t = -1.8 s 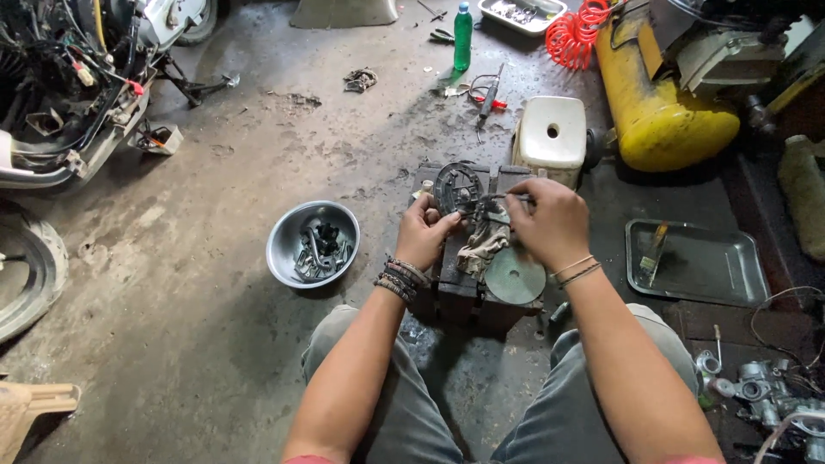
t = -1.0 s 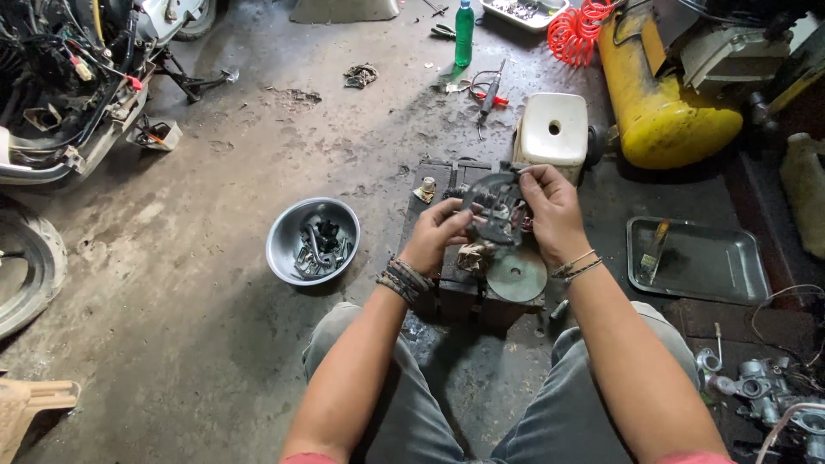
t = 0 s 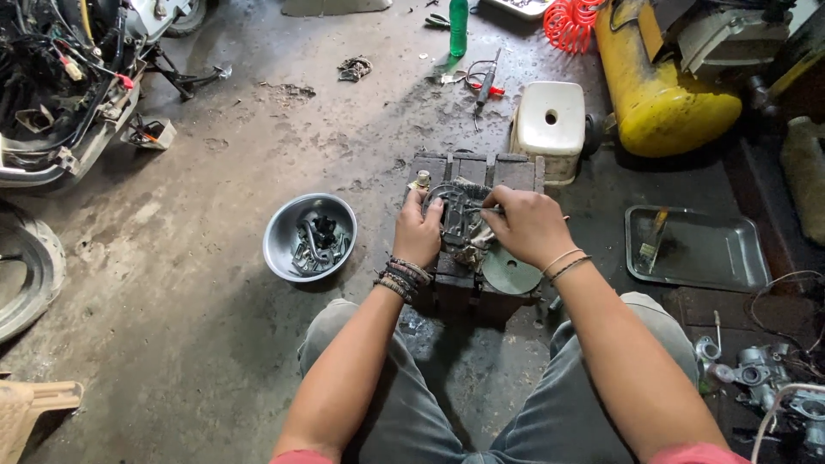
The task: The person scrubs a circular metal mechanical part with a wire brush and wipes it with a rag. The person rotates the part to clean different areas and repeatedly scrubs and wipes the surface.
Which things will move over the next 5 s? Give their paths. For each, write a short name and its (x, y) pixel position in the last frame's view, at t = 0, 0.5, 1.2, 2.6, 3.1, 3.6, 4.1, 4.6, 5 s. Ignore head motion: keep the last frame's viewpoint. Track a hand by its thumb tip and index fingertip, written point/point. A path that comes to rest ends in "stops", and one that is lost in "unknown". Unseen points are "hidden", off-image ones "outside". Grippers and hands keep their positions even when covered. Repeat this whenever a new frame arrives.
circular dark metal part: (447, 211) (442, 205) (454, 203) (452, 192) (455, 195) (452, 195) (442, 195) (440, 205) (459, 215)
thin metal scraping tool: (487, 210) (490, 207) (483, 206) (477, 206) (478, 211) (485, 206) (493, 206) (536, 168) (479, 175)
left hand: (440, 201)/(438, 204) (435, 193)/(430, 196) (445, 198)/(439, 194) (445, 197)/(437, 191) (450, 199)/(442, 192) (450, 199)/(443, 191) (417, 185)/(423, 188) (405, 185)/(415, 192) (434, 191)/(448, 189)
right hand: (488, 215)/(489, 206) (499, 203)/(508, 202) (488, 203)/(502, 206) (481, 210)/(491, 221) (478, 218)/(489, 228) (494, 195)/(507, 206) (502, 198)/(506, 217) (543, 172)/(533, 183) (489, 180)/(476, 189)

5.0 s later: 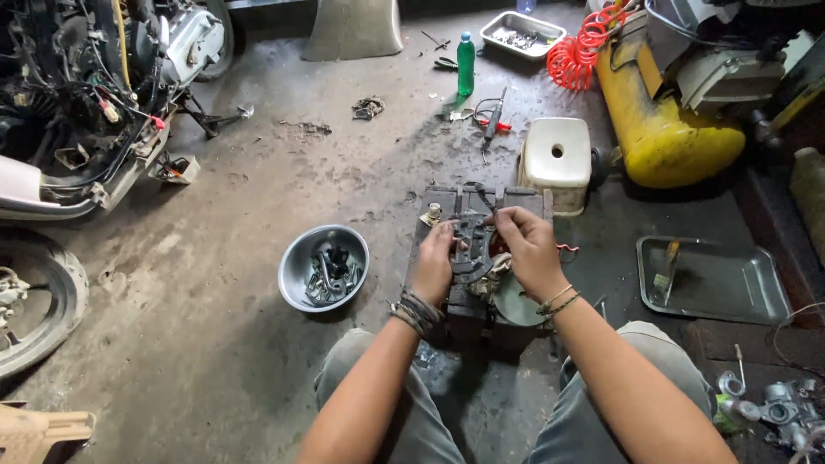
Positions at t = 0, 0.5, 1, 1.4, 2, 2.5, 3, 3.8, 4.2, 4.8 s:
circular dark metal part: (470, 246) (485, 254) (464, 246) (460, 242) (464, 247) (470, 246) (459, 241) (446, 233) (438, 236) (442, 238)
thin metal scraping tool: (490, 209) (502, 216) (494, 236) (491, 253) (502, 237) (512, 223) (489, 239) (515, 217) (489, 231) (473, 258)
left hand: (446, 224)/(459, 221) (505, 290)/(492, 216) (490, 273)/(465, 210) (480, 269)/(457, 208) (486, 272)/(467, 217) (495, 274)/(471, 214) (487, 265)/(460, 208) (494, 262)/(429, 190) (408, 218)/(444, 201) (432, 243)/(450, 195)
right hand: (500, 213)/(486, 221) (514, 219)/(502, 223) (497, 238)/(488, 229) (496, 255)/(486, 248) (522, 221)/(512, 215) (509, 226)/(499, 213) (499, 246)/(487, 237) (521, 225)/(513, 213) (502, 236)/(497, 223) (480, 266)/(474, 255)

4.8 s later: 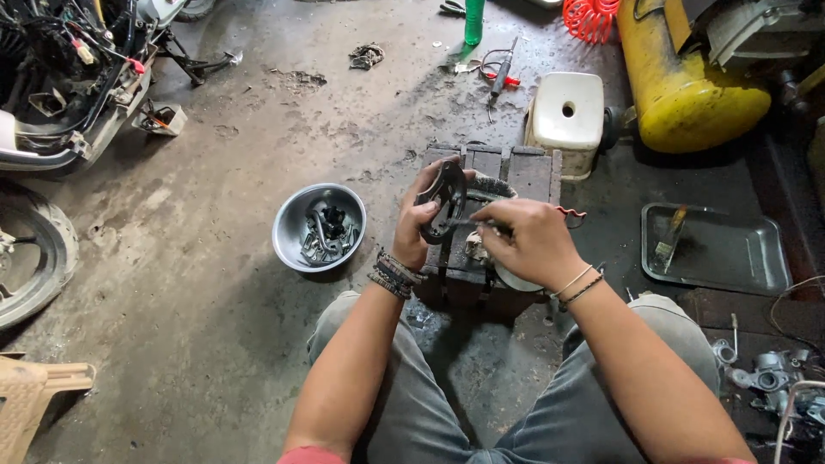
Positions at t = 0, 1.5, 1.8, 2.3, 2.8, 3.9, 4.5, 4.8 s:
circular dark metal part: (442, 201) (443, 202) (434, 195) (422, 198) (442, 204) (436, 200) (446, 203) (450, 203)
thin metal scraping tool: (474, 223) (477, 223) (473, 230) (492, 214) (483, 228) (454, 239) (462, 240) (468, 233)
left hand: (432, 206)/(452, 154) (433, 199)/(439, 147) (433, 195)/(427, 144) (396, 189)/(429, 146) (410, 189)/(454, 157) (403, 184)/(439, 152) (426, 191)/(452, 157) (432, 190)/(455, 158)
right hand: (481, 231)/(476, 220) (479, 231)/(475, 220) (479, 242)/(472, 227) (494, 222)/(488, 212) (478, 233)/(473, 224) (461, 250)/(461, 242) (469, 244)/(466, 233) (469, 246)/(468, 235)

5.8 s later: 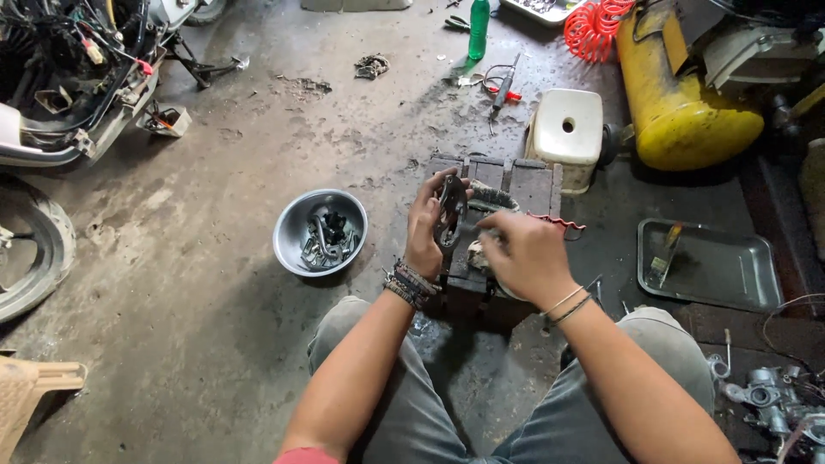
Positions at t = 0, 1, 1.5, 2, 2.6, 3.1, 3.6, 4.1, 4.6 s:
left hand: (431, 199)/(453, 170) (446, 203)/(463, 173) (439, 202)/(456, 172) (440, 201)/(459, 170) (442, 203)/(457, 170) (435, 201)/(457, 169) (446, 206)/(463, 171) (447, 205)/(462, 170) (431, 200)/(453, 167)

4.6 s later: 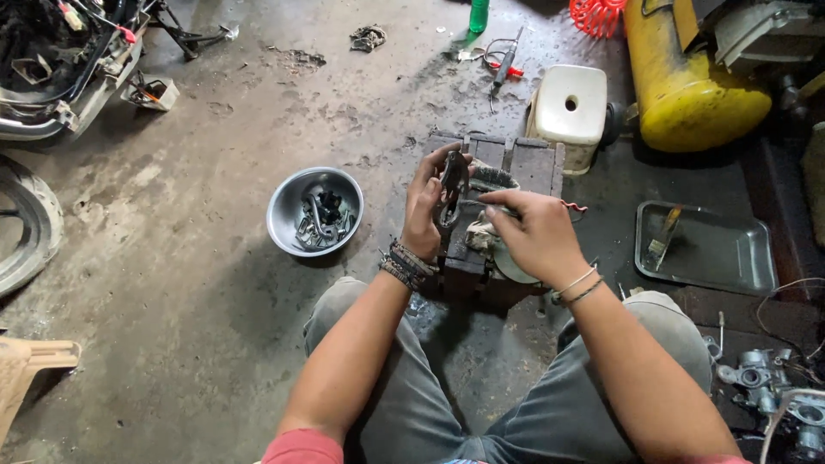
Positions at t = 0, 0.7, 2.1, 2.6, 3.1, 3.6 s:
thin metal scraping tool: (485, 204) (486, 204) (505, 205) (492, 213) stops
left hand: (432, 177)/(455, 143) (436, 186)/(454, 142) (421, 168)/(460, 147) (421, 166)/(472, 150) (422, 168)/(474, 152) (442, 173)/(475, 158)
right hand: (492, 214)/(482, 205) (494, 210)/(484, 203) (499, 209)/(489, 198) (489, 217)/(487, 211) (501, 210)/(502, 202) (498, 213)/(497, 210)

